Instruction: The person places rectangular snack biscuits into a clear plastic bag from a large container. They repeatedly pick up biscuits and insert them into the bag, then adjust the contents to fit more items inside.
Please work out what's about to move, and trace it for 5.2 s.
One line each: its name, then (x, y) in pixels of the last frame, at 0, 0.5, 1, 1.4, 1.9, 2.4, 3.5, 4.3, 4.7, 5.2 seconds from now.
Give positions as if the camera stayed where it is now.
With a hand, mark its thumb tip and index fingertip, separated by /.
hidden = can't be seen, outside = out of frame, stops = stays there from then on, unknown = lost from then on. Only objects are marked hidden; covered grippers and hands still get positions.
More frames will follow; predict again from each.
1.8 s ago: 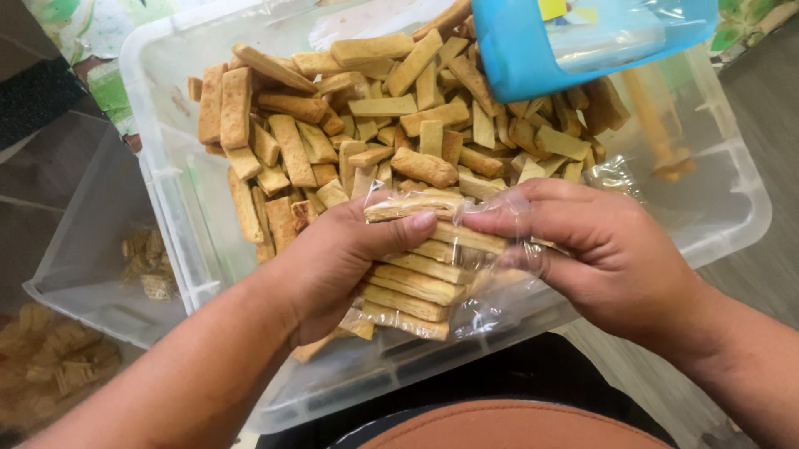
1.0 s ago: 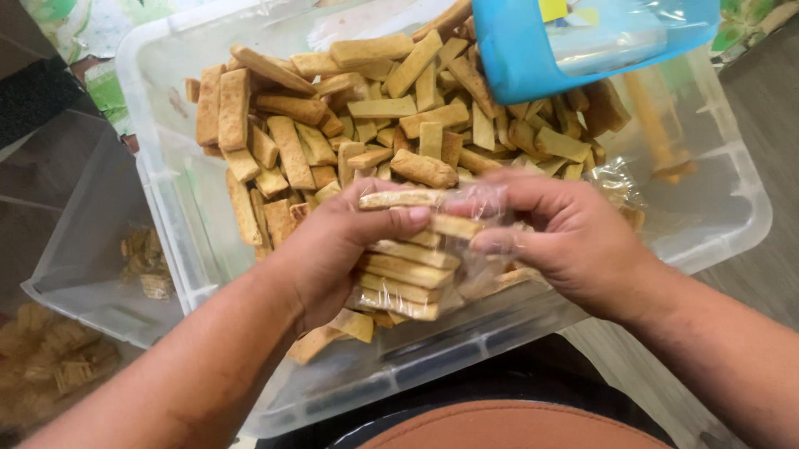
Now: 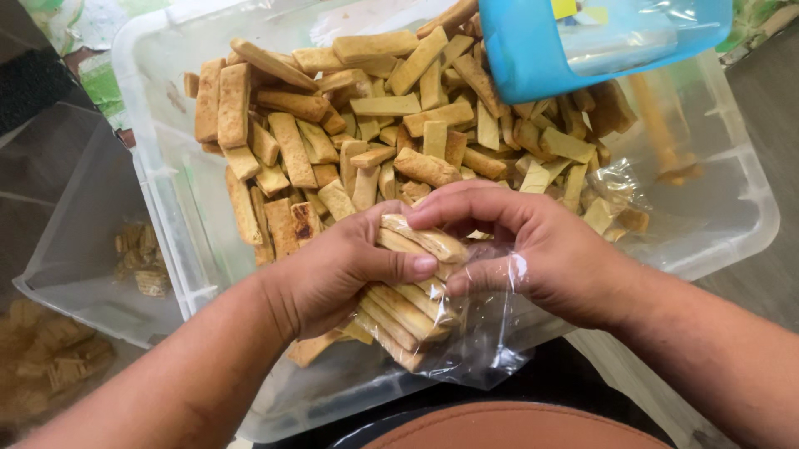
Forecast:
clear plastic bag of biscuits: (427, 293) (435, 255) (439, 261) (427, 260) (427, 231) (433, 226) (459, 224) (451, 218) (453, 224) (430, 224)
pale rectangular biscuit: hidden hidden hidden hidden hidden (563, 143) (636, 148) (561, 180) (567, 178) (547, 246)
left hand: (431, 258)/(444, 232) (442, 220)/(433, 201) (426, 226)/(435, 222) (422, 227)/(421, 209) (396, 199)/(411, 190) (403, 193)/(415, 192) (436, 203)/(434, 183) (436, 195)/(431, 166) (428, 200)/(431, 179) (403, 208)/(413, 190)
right hand: (458, 287)/(417, 221) (468, 222)/(456, 199) (458, 223)/(463, 223) (486, 238)/(485, 232) (557, 183)/(552, 162) (578, 155)/(581, 157) (660, 139)/(644, 156) (583, 189)/(568, 168) (589, 184)/(571, 169) (533, 254)/(532, 243)

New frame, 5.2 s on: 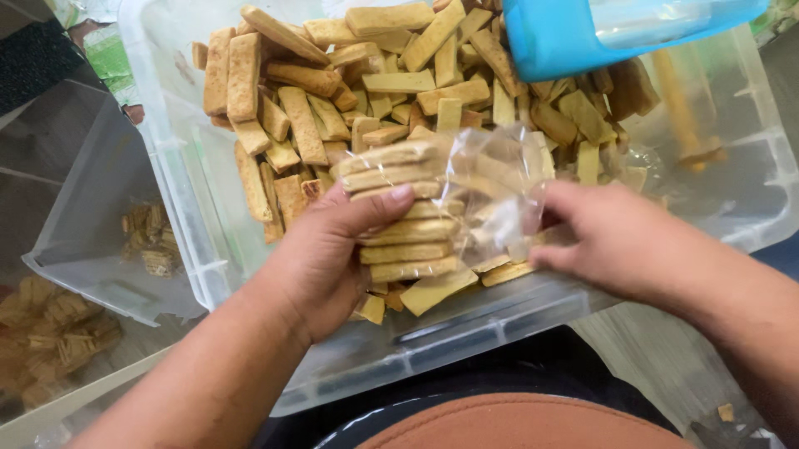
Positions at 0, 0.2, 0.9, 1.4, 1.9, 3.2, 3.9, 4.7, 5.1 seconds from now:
clear plastic bag of biscuits: (431, 207) (426, 225) (418, 232) (434, 176) (449, 205) (456, 210) (446, 226) (455, 220) (465, 220)
pale flat rectangular biscuit: hidden hidden (481, 160) (598, 96) (628, 138) (537, 189) (508, 210) (529, 183) (523, 198)
left hand: (404, 189)/(415, 171) (400, 205)/(415, 185) (391, 217)/(406, 195) (401, 159)/(413, 155) (423, 181)/(429, 173) (435, 181)/(442, 172) (417, 188)/(430, 189) (408, 173)/(422, 171) (420, 168)/(449, 182)
right hand: (535, 244)/(535, 233) (517, 215)/(533, 200) (500, 168)/(506, 160) (626, 114)/(605, 105) (650, 142)/(632, 146) (572, 204)/(552, 174) (530, 223)/(509, 201) (546, 204)/(534, 175) (539, 218)/(527, 191)

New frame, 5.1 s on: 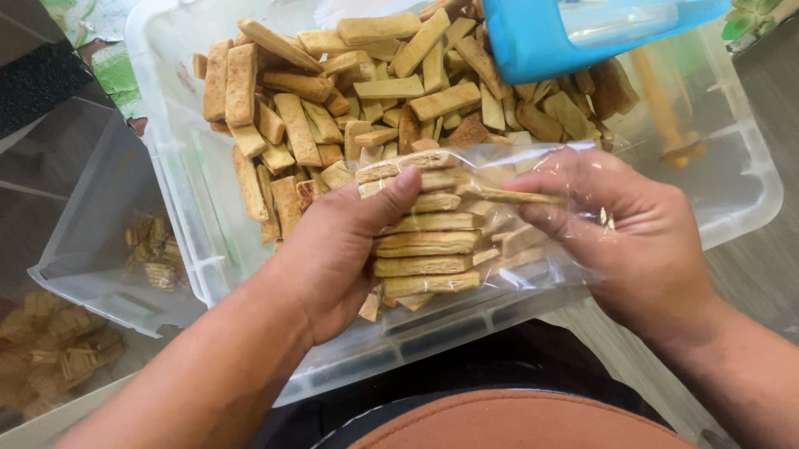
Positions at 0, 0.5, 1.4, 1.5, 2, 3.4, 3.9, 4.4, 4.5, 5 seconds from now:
clear plastic bag of biscuits: (456, 220) (457, 242) (440, 254) (440, 258) (430, 255) (434, 232) (443, 247) (446, 220) (438, 204) (456, 200)
pale flat rectangular biscuit: (512, 196) (506, 217) (477, 234) (477, 237) (472, 235) (467, 198) hidden hidden hidden hidden
left hand: (408, 170)/(438, 183) (465, 207)/(453, 215) (450, 228)/(427, 197) (451, 230)/(422, 196) (442, 226)/(415, 197) (441, 193)/(424, 185) (443, 198)/(446, 202) (430, 170)/(430, 177) (413, 152)/(419, 155) (428, 158)/(431, 142)
right hand: (528, 215)/(515, 189) (530, 228)/(508, 203) (500, 248)/(487, 224) (500, 253)/(488, 228) (495, 253)/(487, 229) (482, 216)/(468, 190) (504, 229)/(480, 196) (532, 197)/(518, 193) (551, 189)/(538, 177) (524, 180)/(527, 166)

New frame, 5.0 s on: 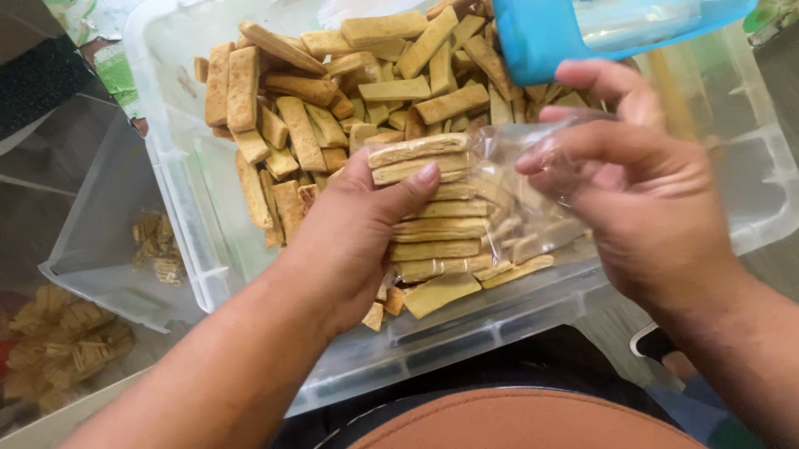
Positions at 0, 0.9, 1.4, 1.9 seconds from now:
clear plastic bag of biscuits: (459, 203) (471, 213) (471, 223) (468, 228)
left hand: (431, 161)/(434, 145) (456, 194)/(450, 162) (452, 195)/(452, 175) (446, 197)/(452, 182)
right hand: (528, 183)/(531, 169) (496, 203)/(495, 193) (505, 200)/(508, 197) (505, 200)/(507, 202)

